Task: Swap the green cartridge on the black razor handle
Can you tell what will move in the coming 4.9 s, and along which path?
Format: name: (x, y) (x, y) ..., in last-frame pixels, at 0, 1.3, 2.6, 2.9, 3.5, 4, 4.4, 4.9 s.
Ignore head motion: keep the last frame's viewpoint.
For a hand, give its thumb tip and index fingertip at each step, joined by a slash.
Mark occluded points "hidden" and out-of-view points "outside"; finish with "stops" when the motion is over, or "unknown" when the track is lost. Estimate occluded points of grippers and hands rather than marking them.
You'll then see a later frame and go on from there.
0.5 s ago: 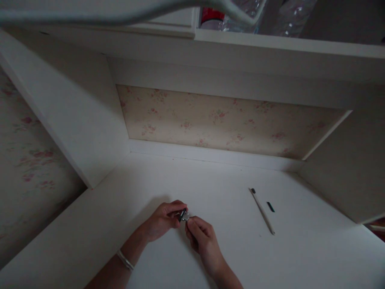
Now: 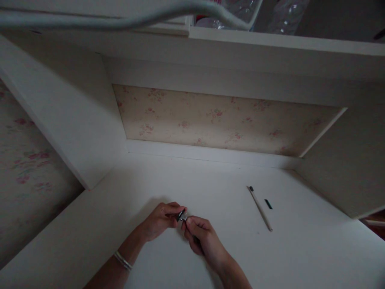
black and grey razor handle: (193, 235) (185, 241) (184, 233) (185, 234) (186, 241) (186, 239) (190, 244) (187, 238)
left hand: (180, 226)/(186, 213) (176, 220)/(185, 211) (176, 220)/(185, 212) (176, 220)/(181, 212) (177, 220)/(181, 215) (175, 221)/(179, 215) (175, 220)/(181, 214) (177, 213)/(185, 209)
right hand: (189, 217)/(184, 231) (184, 222)/(180, 237) (183, 226)/(180, 240) (184, 223)/(182, 238) (183, 221)/(182, 236) (184, 223)/(182, 236) (187, 221)/(184, 237) (188, 216)/(181, 229)

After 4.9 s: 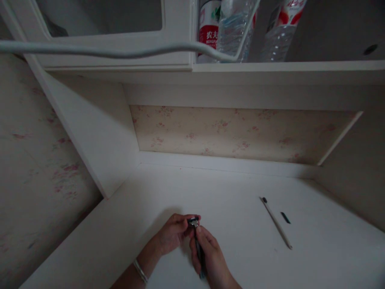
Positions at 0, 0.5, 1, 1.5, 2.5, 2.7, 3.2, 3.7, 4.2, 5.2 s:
black and grey razor handle: (199, 249) (199, 248) (199, 250) (199, 248) (203, 255) (202, 255) (201, 252) (201, 252) (197, 245) (198, 241)
left hand: (187, 222)/(195, 219) (189, 225)/(193, 218) (188, 227)/(192, 219) (188, 227)/(192, 219) (186, 229)/(190, 224) (187, 230)/(192, 225) (188, 228)/(193, 222) (187, 225)/(190, 217) (189, 223)/(196, 221) (193, 218)/(195, 215)

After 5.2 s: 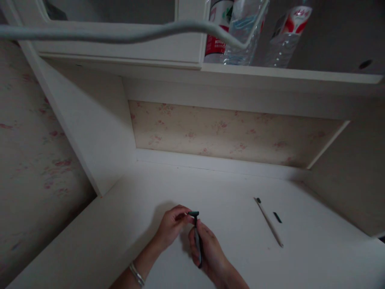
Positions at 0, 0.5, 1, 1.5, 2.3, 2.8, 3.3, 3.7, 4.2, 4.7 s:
black and grey razor handle: (197, 240) (203, 232) (257, 212) stops
green razor cartridge: (194, 214) (196, 213) (250, 200) stops
left hand: (192, 217)/(193, 214) (194, 221)/(195, 210) (195, 221)/(196, 218) (194, 221)/(196, 220) (189, 220)/(194, 213) (191, 219)/(198, 221) stops
right hand: (199, 219)/(189, 232) (199, 229)/(198, 220) (255, 210)/(254, 211) (252, 208)/(254, 214) (192, 223)/(184, 220) (194, 227)/(188, 225) (196, 227)/(191, 230) stops

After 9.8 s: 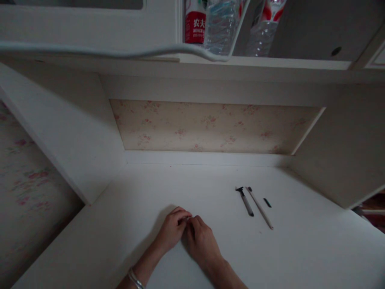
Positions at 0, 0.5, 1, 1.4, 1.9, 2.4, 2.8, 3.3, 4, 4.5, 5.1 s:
left hand: (185, 221)/(194, 218) (185, 221)/(195, 218) (184, 222)/(195, 218) (185, 220)/(194, 217) (182, 218)/(186, 221) (182, 218)/(184, 219) (186, 214)/(189, 217) (189, 214)/(189, 223) (190, 214)/(188, 224) (189, 213)/(187, 223) (188, 218)/(189, 225)
right hand: (191, 226)/(186, 227) (191, 227)/(187, 226) (190, 227)/(186, 226) (191, 223)/(187, 224) (189, 223)/(185, 226) (189, 223)/(186, 227) (191, 221)/(186, 224) (192, 217)/(188, 218) (192, 217)/(187, 215) (191, 217)/(188, 218) (191, 218)/(189, 225)

